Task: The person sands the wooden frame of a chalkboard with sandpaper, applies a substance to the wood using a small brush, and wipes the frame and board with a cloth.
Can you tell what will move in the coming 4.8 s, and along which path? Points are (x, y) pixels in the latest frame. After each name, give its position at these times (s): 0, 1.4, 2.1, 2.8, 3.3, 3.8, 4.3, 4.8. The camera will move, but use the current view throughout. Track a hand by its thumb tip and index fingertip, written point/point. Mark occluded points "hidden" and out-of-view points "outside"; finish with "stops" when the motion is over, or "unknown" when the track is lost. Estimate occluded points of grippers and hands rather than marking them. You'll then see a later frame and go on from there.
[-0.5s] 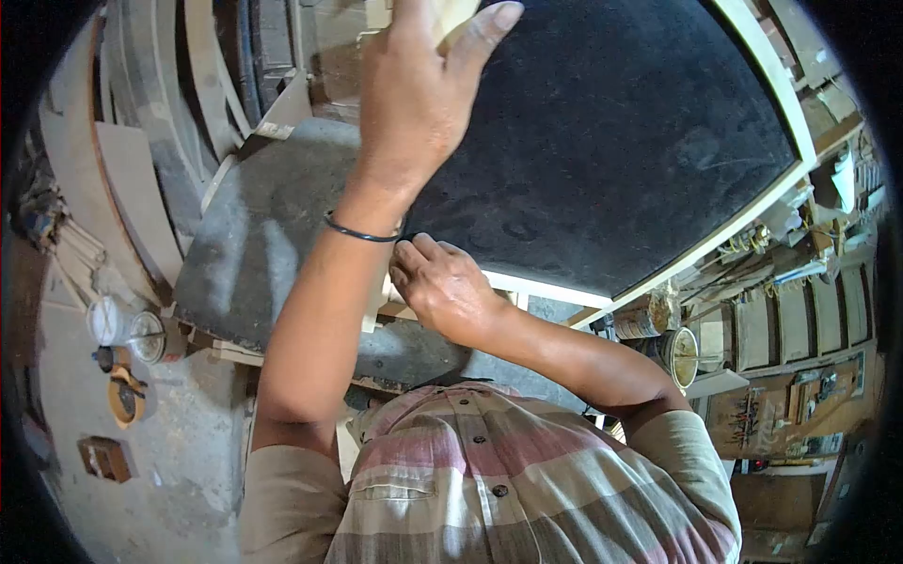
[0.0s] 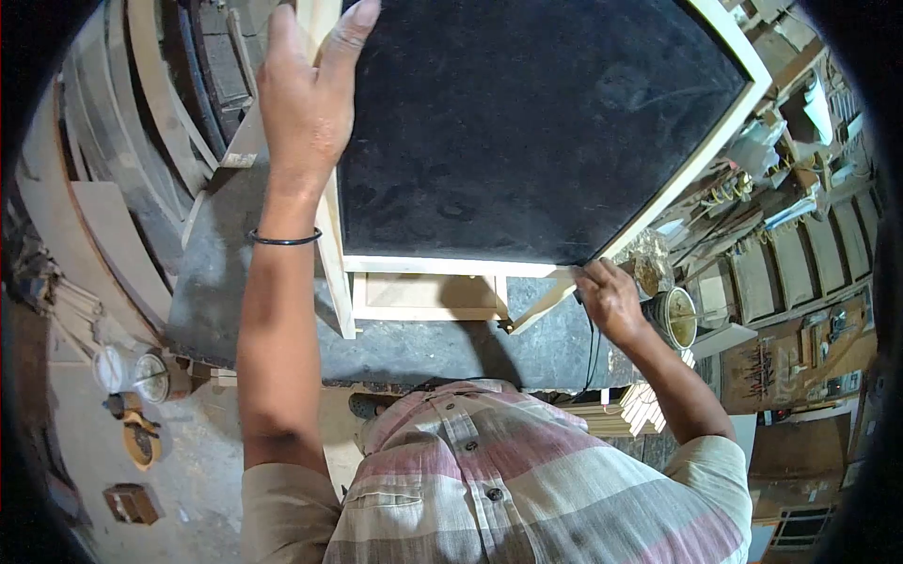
small pale pinkish cloth: hidden (595, 349) (578, 349) (574, 342) (573, 342) (575, 334) (568, 336) (569, 339)
small dark brush with white tip: hidden (607, 329) (590, 328) (584, 322) stops
left hand: (373, 16)/(327, 8) (372, 262)/(339, 246) outside (358, 301)/(325, 289) (346, 271)/(332, 278) (351, 315)/(340, 317) (351, 304)/(342, 303) (347, 308)/(338, 305)
right hand: (580, 289)/(574, 278) (595, 328)/(594, 322) (576, 326)/(576, 320) (571, 322)/(569, 313) (570, 323)/(567, 315) (571, 321)/(568, 312) (564, 322)/(561, 312) (564, 323)/(561, 314)

